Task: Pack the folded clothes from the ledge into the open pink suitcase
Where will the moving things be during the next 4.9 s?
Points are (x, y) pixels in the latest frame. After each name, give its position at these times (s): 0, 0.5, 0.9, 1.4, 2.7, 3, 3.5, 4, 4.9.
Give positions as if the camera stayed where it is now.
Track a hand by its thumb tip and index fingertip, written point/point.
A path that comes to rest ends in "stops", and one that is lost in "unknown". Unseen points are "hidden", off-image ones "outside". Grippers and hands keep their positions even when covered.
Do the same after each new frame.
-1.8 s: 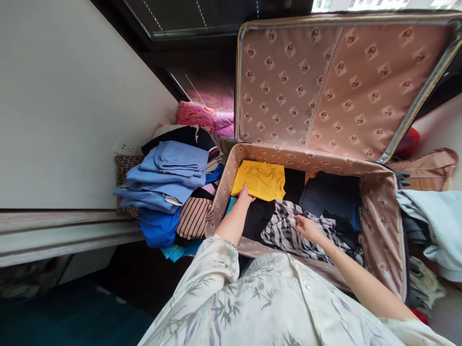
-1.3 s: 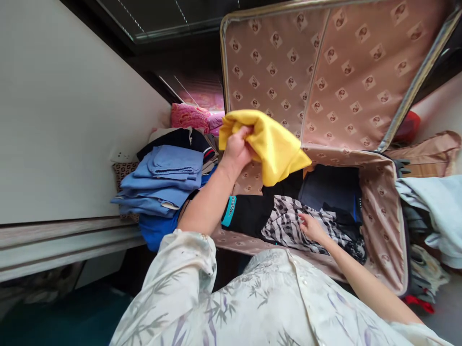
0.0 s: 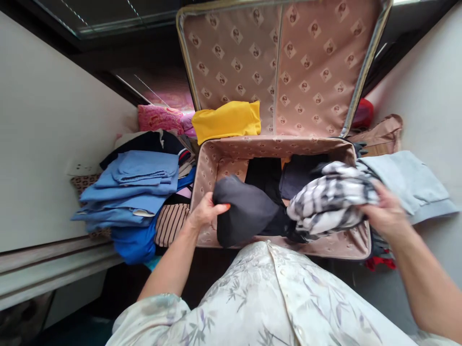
black and white checked garment: (332, 200) (403, 190) (375, 190) stops
dark shorts with teal waistband: (243, 210) (222, 202) (244, 222) (252, 225) hidden hidden hidden hidden hidden
navy shorts with blue stripe: (302, 174) (302, 174) (308, 180) (272, 204) (216, 231) (220, 227) (219, 229) (221, 227) (235, 220)
black folded trousers: (265, 183) (265, 183) (265, 183) (265, 183) hidden (294, 188) (289, 178) stops
left hand: (230, 207)/(229, 200) (200, 180)/(200, 179) (228, 208)/(228, 206) (244, 210)/(245, 210) (203, 238)/(201, 228) (207, 233)/(205, 224) (207, 236)/(205, 227) (210, 232)/(209, 224) (223, 227)/(222, 213)
right hand: (350, 202)/(349, 182) (449, 202)/outside (297, 198)/(294, 188) (265, 207)/(261, 206) unknown

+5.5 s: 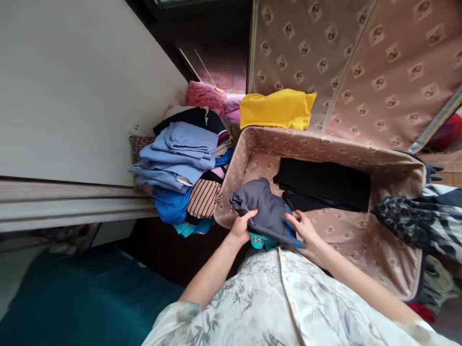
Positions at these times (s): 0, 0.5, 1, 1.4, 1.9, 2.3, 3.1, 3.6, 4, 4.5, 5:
yellow shorts: (277, 110) (277, 110) (277, 110) (277, 110) (277, 110) (277, 110) (277, 110) (277, 110) (278, 107) (295, 189) (311, 196)
dark shorts with teal waistband: (261, 240) (248, 230) (174, 237) (182, 241) (200, 230) (271, 184) (271, 164) stops
navy shorts with blue stripe: (266, 209) (290, 214) (260, 180) (257, 197) (258, 205) stops
left hand: (260, 211)/(261, 208) (248, 215)/(254, 203) (135, 258)/(137, 257) (150, 256)/(147, 260) (184, 236)/(202, 217) (251, 167)/(250, 164) (260, 177)/(261, 168) (268, 143)/(267, 140) (255, 104)/(254, 102) (299, 171)/(289, 171) (313, 187)/(306, 184)
right hand: (284, 218)/(283, 210) (282, 206)/(278, 202) (255, 212)/(243, 203) (252, 223)/(241, 212) (238, 205)/(235, 207) (299, 182)/(292, 181) (284, 177)/(283, 167) (285, 178)/(285, 168) (299, 198)/(301, 186) (318, 193)/(316, 188) (330, 195)/(325, 194)

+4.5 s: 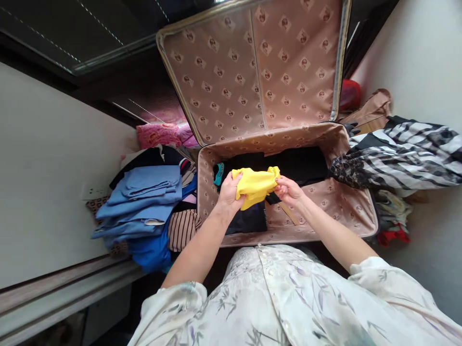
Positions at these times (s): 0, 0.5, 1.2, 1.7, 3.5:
yellow shorts: (256, 185) (272, 184) (281, 190) (302, 167) (306, 199)
left hand: (247, 169)/(241, 172) (263, 177)/(258, 177) (248, 183)/(248, 183) (269, 164)/(268, 161) (289, 221)/(297, 205)
right hand: (275, 180)/(275, 175) (288, 177)/(286, 178) (313, 192)/(314, 189) (340, 166)/(345, 167) (338, 206)/(332, 187)

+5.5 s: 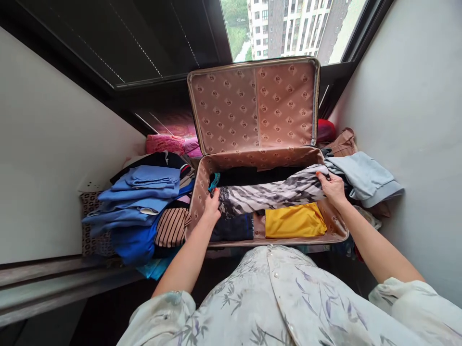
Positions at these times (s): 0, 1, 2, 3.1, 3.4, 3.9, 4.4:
black and white checked garment: (274, 193) (272, 169) (274, 194) (272, 161) (272, 188) (273, 188) (275, 185)
left hand: (218, 187)/(218, 187) (221, 161)/(226, 162) (243, 196)/(238, 193) (228, 168)/(226, 166) (229, 208)/(231, 199) (244, 189)/(241, 181) (236, 187)/(236, 183)
right hand: (318, 172)/(317, 174) (330, 155)/(334, 152) (297, 184)/(300, 181) (318, 161)/(310, 157) (307, 213)/(302, 206) (303, 178)/(298, 169) (309, 169)/(309, 162)

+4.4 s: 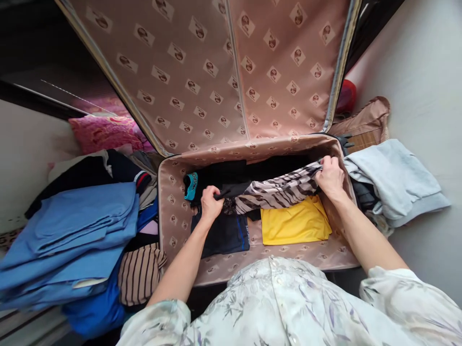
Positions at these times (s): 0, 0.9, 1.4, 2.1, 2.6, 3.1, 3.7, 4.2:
yellow shorts: (295, 222) (295, 222) (295, 222) (295, 222) (295, 222) (284, 196) (287, 201) (281, 197)
black and white checked garment: (273, 191) (269, 187) (272, 185) (273, 168) (271, 229) (276, 231) (272, 226) (269, 225)
left hand: (223, 197)/(221, 190) (248, 200)/(241, 179) (234, 196)/(238, 195) (224, 173)/(229, 168) (232, 244)/(239, 241) (250, 230)/(254, 222) (279, 244)/(290, 241) (278, 245)/(291, 244)
right hand: (319, 169)/(319, 157) (286, 170)/(292, 158) (289, 201)/(286, 185) (315, 157)/(309, 150) (310, 238)/(303, 239) (294, 196)/(293, 182) (300, 199)/(297, 196) (292, 199)/(287, 190)

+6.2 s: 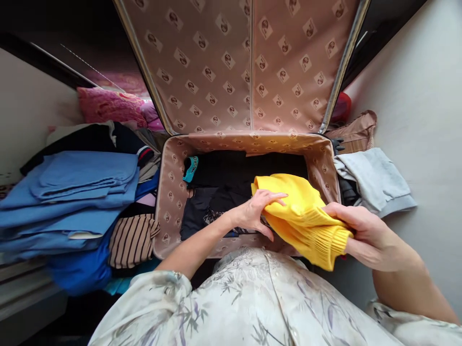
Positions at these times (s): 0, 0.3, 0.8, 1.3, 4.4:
yellow shorts: (301, 216) (318, 193) (297, 194) (294, 209) (284, 188)
left hand: (276, 231)/(281, 207) (263, 207)/(264, 208) (231, 189)/(229, 188) (248, 169)/(255, 161) (285, 239)/(287, 219)
right hand: (325, 230)/(313, 227) (351, 183)/(338, 177) (331, 198)/(333, 184) unknown

